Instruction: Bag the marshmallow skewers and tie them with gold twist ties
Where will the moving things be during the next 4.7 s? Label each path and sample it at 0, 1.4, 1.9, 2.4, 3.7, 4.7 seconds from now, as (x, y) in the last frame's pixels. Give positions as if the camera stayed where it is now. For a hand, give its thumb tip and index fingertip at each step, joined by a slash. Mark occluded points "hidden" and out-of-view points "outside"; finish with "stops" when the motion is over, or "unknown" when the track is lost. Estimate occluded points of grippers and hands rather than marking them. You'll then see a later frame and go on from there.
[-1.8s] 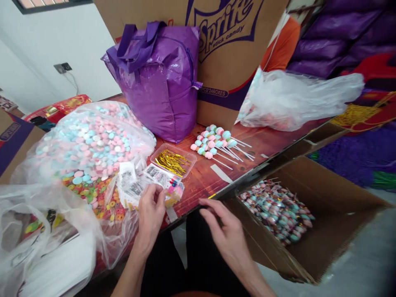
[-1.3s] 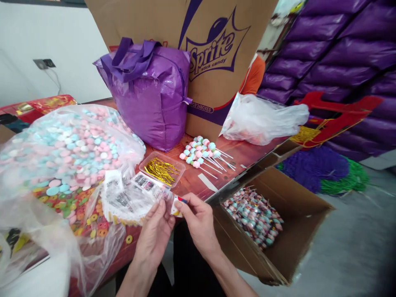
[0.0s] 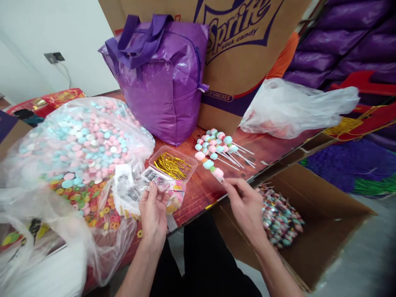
clear printed candy bag: (166, 186) (182, 197) (178, 195) (170, 202) (149, 179) (180, 189)
pastel marshmallow skewer: (210, 166) (188, 200) (181, 198) (171, 203) (149, 181) (180, 190)
gold twist tie: hidden hidden hidden hidden (174, 177) (174, 211)
left hand: (156, 180)/(155, 187) (186, 197)/(185, 192) (189, 201)/(189, 197) (174, 203)/(181, 202) (151, 195)/(152, 196) (173, 211)/(172, 211)
right hand: (225, 181)/(221, 184) (207, 220)/(206, 235) (197, 214)/(199, 230) (186, 222)/(185, 230) (175, 177)/(175, 179) (177, 208)/(176, 211)

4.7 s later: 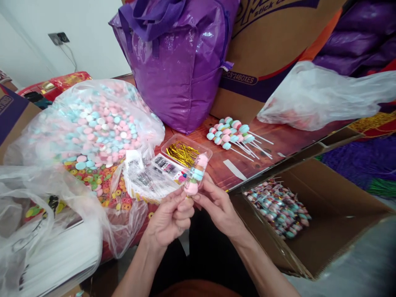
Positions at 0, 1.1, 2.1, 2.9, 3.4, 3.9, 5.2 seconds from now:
clear printed candy bag: (196, 175) (192, 173) (188, 213) (255, 211) (320, 220) hidden hidden
pastel marshmallow skewer: (196, 176) (192, 175) (187, 211) (256, 212) (320, 220) hidden hidden
gold twist tie: (189, 196) (190, 192) (190, 206) (271, 241) (308, 243) hidden hidden
clear printed candy bag: hidden hidden hidden hidden hidden (172, 168) (267, 211)
left hand: (190, 194)/(187, 196) (196, 192)/(192, 193) (181, 203)/(196, 219) (273, 238)/(276, 238) (225, 203)/(225, 203) (176, 174)/(172, 172) (273, 199)/(264, 206)
right hand: (192, 193)/(191, 196) (200, 200)/(189, 193) (201, 211)/(195, 215) (276, 250)/(269, 243) (302, 250)/(292, 245) (233, 215)/(225, 214) (292, 209)/(276, 221)

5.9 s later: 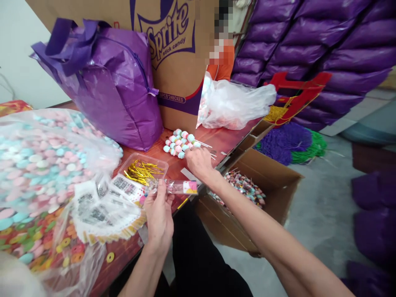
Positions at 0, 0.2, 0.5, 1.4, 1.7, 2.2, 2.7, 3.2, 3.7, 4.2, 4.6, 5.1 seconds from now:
clear printed candy bag: (174, 187) (171, 186) (172, 187) (200, 200) (208, 202) (212, 206) (201, 207) (195, 204) (192, 203) (188, 197) (191, 195) (193, 196)
pastel marshmallow skewer: hidden hidden (214, 183) (243, 228) (258, 229) (255, 233) (253, 237) (244, 231) (217, 220) (208, 221) (205, 216) (200, 209)
left hand: (166, 178)/(165, 183) (160, 177)/(160, 183) (160, 179)/(162, 181) (199, 190)/(198, 194) (202, 190)/(202, 197) (206, 193)/(206, 202) (193, 194)/(195, 199) (188, 191)/(191, 198) (186, 194)/(190, 198) (192, 194)/(193, 196) (196, 196)/(199, 198) (197, 196)/(201, 200)
right hand: (189, 153)/(186, 155) (194, 157)/(191, 160) (245, 206)/(240, 209) (304, 264)/(296, 264) (316, 271)/(308, 271) unknown

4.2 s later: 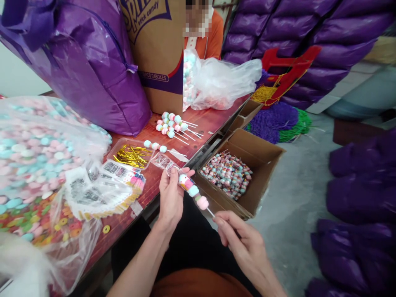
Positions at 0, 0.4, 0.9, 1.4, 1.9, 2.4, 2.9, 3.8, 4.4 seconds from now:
clear printed candy bag: (173, 171) (176, 169) (178, 171) (185, 177) (166, 173) (95, 179) (99, 177) (100, 171) (100, 169)
pastel marshmallow skewer: (193, 191) (190, 187) (185, 181) (187, 181) (166, 174) (95, 180) (100, 178) (100, 172) (101, 171)
left hand: (176, 167)/(178, 171) (180, 169)/(184, 172) (181, 169)/(186, 174) (188, 177)/(193, 180) (177, 182)/(184, 181) (108, 188)/(114, 192) (103, 188)/(112, 192) (105, 182)/(110, 184) (105, 181)/(106, 184)
right hand: (215, 216)/(212, 224) (207, 209)/(203, 219) (202, 209)/(198, 214) (191, 202)/(191, 214) (183, 186)/(183, 187) (132, 176)/(135, 187) (135, 152)/(135, 151) (133, 151)/(131, 156) (132, 151)/(130, 155)

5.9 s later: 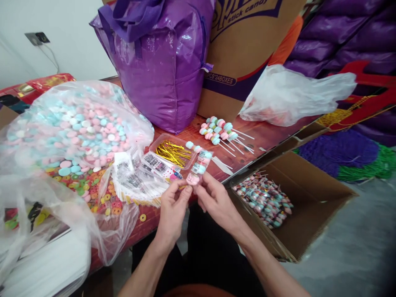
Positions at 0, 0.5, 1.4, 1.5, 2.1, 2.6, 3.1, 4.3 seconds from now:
clear printed candy bag: (199, 167) (192, 162) (221, 176) (283, 178) hidden hidden hidden hidden
pastel marshmallow skewer: (199, 168) (192, 164) (221, 178) (283, 178) hidden hidden hidden hidden
gold twist tie: (189, 186) (191, 182) (229, 201) (271, 196) hidden hidden hidden hidden
clear printed candy bag: hidden hidden hidden (165, 171) (174, 178) (191, 180) (190, 185) (169, 168)
pastel marshmallow skewer: (197, 148) (197, 148) (197, 148) (197, 148) (197, 148) (197, 148) (197, 148) (212, 172)
left hand: (193, 185)/(192, 183) (195, 183)/(190, 183) (198, 188)/(197, 184) (177, 178)/(176, 170) (178, 184)/(178, 189) (193, 188)/(192, 203) (188, 177)/(187, 182) (166, 165)/(166, 171)
right hand: (194, 183)/(193, 189) (199, 186)/(190, 188) (234, 204)/(231, 206) (263, 198)/(257, 199) (191, 186)/(192, 182) (199, 181)/(202, 186) (207, 179)/(211, 196) (234, 186)/(229, 189)

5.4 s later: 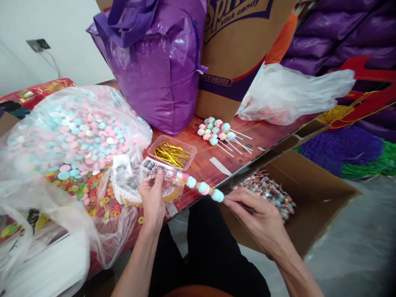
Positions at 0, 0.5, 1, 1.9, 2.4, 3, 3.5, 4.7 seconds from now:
clear printed candy bag: (163, 172) (165, 173) (170, 176) (171, 175) (143, 172) (143, 166) (155, 164) (182, 170)
pastel marshmallow skewer: (204, 188) (199, 188) (192, 188) (172, 175) (145, 173) (143, 168) (155, 165) (182, 172)
gold twist tie: hidden hidden hidden hidden hidden hidden (157, 185) (178, 192)
left hand: (164, 169)/(162, 169) (168, 170)/(167, 170) (174, 171)/(176, 174) (183, 181)/(186, 182) (161, 185)/(163, 193) (146, 180)/(146, 193) (158, 178)/(157, 184) (178, 189)/(176, 193)
right hand: (226, 201)/(224, 204) (219, 200)/(217, 206) (213, 200)/(210, 204) (190, 201)/(191, 217) (163, 188)/(166, 210) (176, 148)/(174, 150) (165, 183)/(167, 186) (180, 188)/(181, 193)

